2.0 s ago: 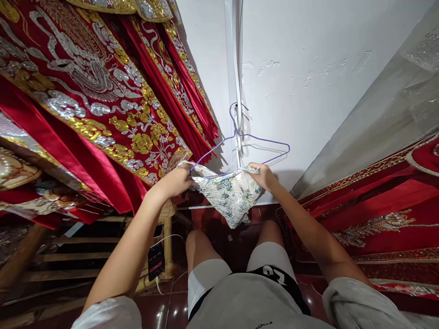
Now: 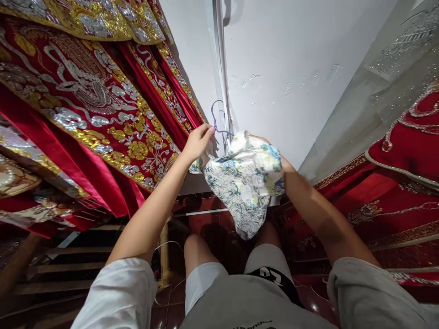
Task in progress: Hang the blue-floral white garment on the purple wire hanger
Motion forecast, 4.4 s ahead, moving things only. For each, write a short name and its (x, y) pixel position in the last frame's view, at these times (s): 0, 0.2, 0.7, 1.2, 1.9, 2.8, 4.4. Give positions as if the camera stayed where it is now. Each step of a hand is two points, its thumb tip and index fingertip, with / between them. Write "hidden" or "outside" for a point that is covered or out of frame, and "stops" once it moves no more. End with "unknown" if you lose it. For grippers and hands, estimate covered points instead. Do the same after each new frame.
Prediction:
blue-floral white garment: (245, 183) (238, 191) (221, 243) (233, 187) (230, 178) (231, 178) (240, 212)
purple wire hanger: (221, 140) (216, 149) (226, 178) (240, 144) (225, 151) stops
left hand: (215, 132)/(215, 139) (213, 133)/(211, 143) (233, 155)/(236, 176) (198, 150)/(194, 144) (207, 182)/(206, 180) (232, 199)/(233, 203) (236, 189)/(239, 188)

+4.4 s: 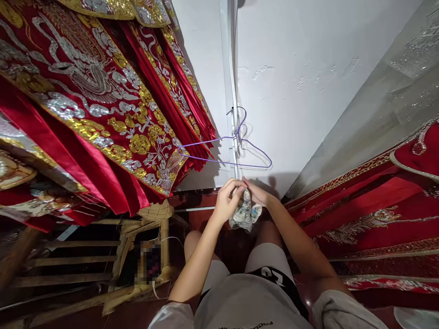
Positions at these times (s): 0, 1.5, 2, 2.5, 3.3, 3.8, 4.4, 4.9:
blue-floral white garment: (245, 212) (230, 189) (250, 188) (277, 179) (211, 210) (237, 188) (235, 174) (238, 178)
purple wire hanger: (232, 149) (246, 149) (239, 150) (261, 134) (224, 164) (238, 152) (233, 149) (233, 149)
left hand: (241, 187)/(244, 187) (205, 164)/(207, 167) (209, 152)/(212, 150) (235, 130)/(238, 126) (207, 146)/(214, 147) (201, 163)/(200, 160) (234, 196)/(232, 188) (239, 196)/(239, 200)

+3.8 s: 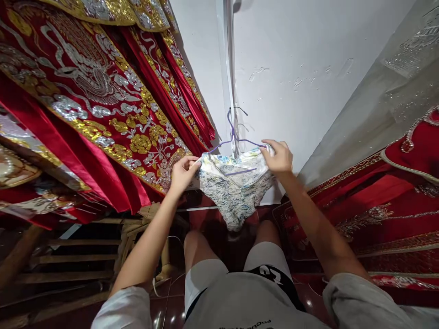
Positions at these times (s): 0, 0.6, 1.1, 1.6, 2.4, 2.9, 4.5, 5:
blue-floral white garment: (235, 187) (234, 174) (237, 177) (234, 186) (245, 179) (242, 198) (248, 186) (245, 179)
purple wire hanger: (234, 151) (229, 148) (229, 148) (229, 148) (229, 148) (229, 148) (228, 148) (220, 138)
left hand: (199, 162)/(198, 160) (233, 196)/(231, 187) (237, 195)/(237, 199) (230, 170)/(231, 164) (218, 180)/(217, 186) (239, 177)/(241, 179) (204, 150)/(208, 151) (215, 126)/(213, 138)
right hand: (260, 150)/(261, 145) (236, 181)/(237, 190) (235, 180)/(237, 186) (231, 155)/(232, 163) (240, 190)/(242, 197) (240, 173)/(238, 188) (272, 165)/(268, 165) unknown

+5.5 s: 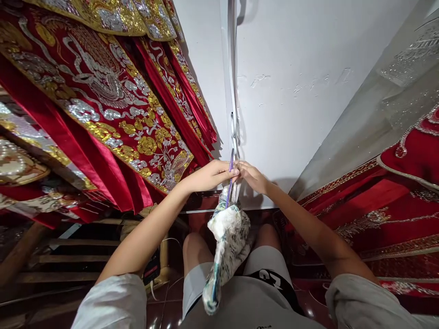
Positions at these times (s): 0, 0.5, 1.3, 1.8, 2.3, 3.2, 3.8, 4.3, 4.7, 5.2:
blue-floral white garment: (228, 242) (237, 188) (233, 182) (236, 180) (239, 182) (241, 180) (240, 197) (242, 210) (248, 210) (232, 195)
purple wire hanger: (230, 180) (253, 148) (236, 150) stops
left hand: (241, 174)/(234, 185) (193, 140)/(209, 146) (220, 195)/(218, 192) (234, 199)/(235, 200) (236, 188)/(237, 189) (194, 164)/(196, 167) (223, 179)/(223, 183) (237, 204)/(243, 203) (234, 221)/(229, 220) (201, 192)/(196, 197)
right hand: (240, 170)/(232, 173) (264, 138)/(280, 150) (233, 188)/(235, 202) (232, 188)/(234, 198) (236, 148)/(240, 160) (243, 195)/(250, 203) (242, 182)/(243, 193) (246, 193)/(250, 188) (250, 184)/(250, 184) (253, 170)/(250, 171)

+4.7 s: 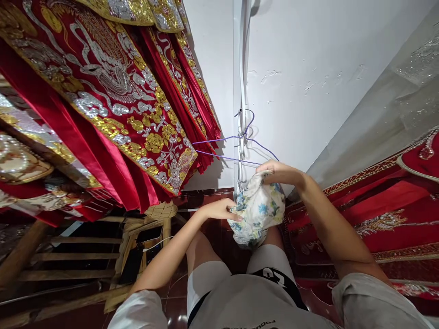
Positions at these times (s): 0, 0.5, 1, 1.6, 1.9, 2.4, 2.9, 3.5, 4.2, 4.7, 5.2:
blue-floral white garment: (257, 210) (238, 195) (240, 196) (262, 190) (269, 186) (265, 227) (216, 195) (240, 180) (236, 184) (240, 178) (243, 182)
purple wire hanger: (241, 149) (241, 149) (259, 153) (250, 151) (268, 143) (262, 171) (241, 147) (248, 141) (245, 149) stops
left hand: (242, 221)/(235, 220) (206, 191)/(202, 196) (223, 157)/(225, 158) (222, 152)/(223, 143) (241, 138)/(240, 143) (247, 163)/(239, 176) (202, 127)/(221, 136) (187, 163)/(199, 159) (224, 192)/(221, 187) (241, 207)/(241, 208) (244, 211)/(241, 216)
right hand: (260, 184)/(259, 184) (259, 170)/(256, 171) (272, 182)/(264, 178) (285, 160)/(283, 170) (296, 148)/(281, 159) (252, 185)/(244, 178) (244, 144)/(254, 154) (254, 137)/(265, 147) (239, 191)/(238, 204) (239, 201)/(240, 212) (256, 146)/(260, 160)

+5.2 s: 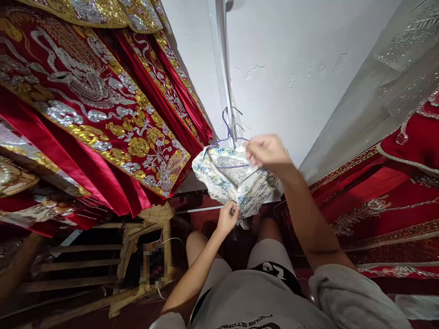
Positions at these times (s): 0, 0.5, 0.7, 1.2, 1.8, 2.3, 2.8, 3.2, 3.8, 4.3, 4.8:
blue-floral white garment: (235, 180) (232, 178) (231, 176) (233, 178) (234, 183) (230, 181) (230, 179) (239, 178) (237, 201) (234, 200) (234, 190)
left hand: (239, 208)/(237, 213) (241, 210)/(238, 215) (241, 211)/(238, 215) (239, 209)/(237, 214) (229, 162)/(231, 159) (228, 157)/(228, 162) (211, 148)/(212, 151) (200, 184)/(201, 189) (234, 181)/(236, 180) (210, 207)/(203, 212) (204, 165)/(207, 161)
right hand: (242, 143)/(247, 157) (237, 192)/(238, 192) (238, 192)/(238, 194) (240, 186)/(242, 192) (234, 160)/(234, 165) (231, 162)/(235, 169) (235, 170)/(239, 176) (244, 189)/(246, 195) (233, 197)/(229, 192) (244, 165)/(241, 163) (260, 175)/(252, 166)

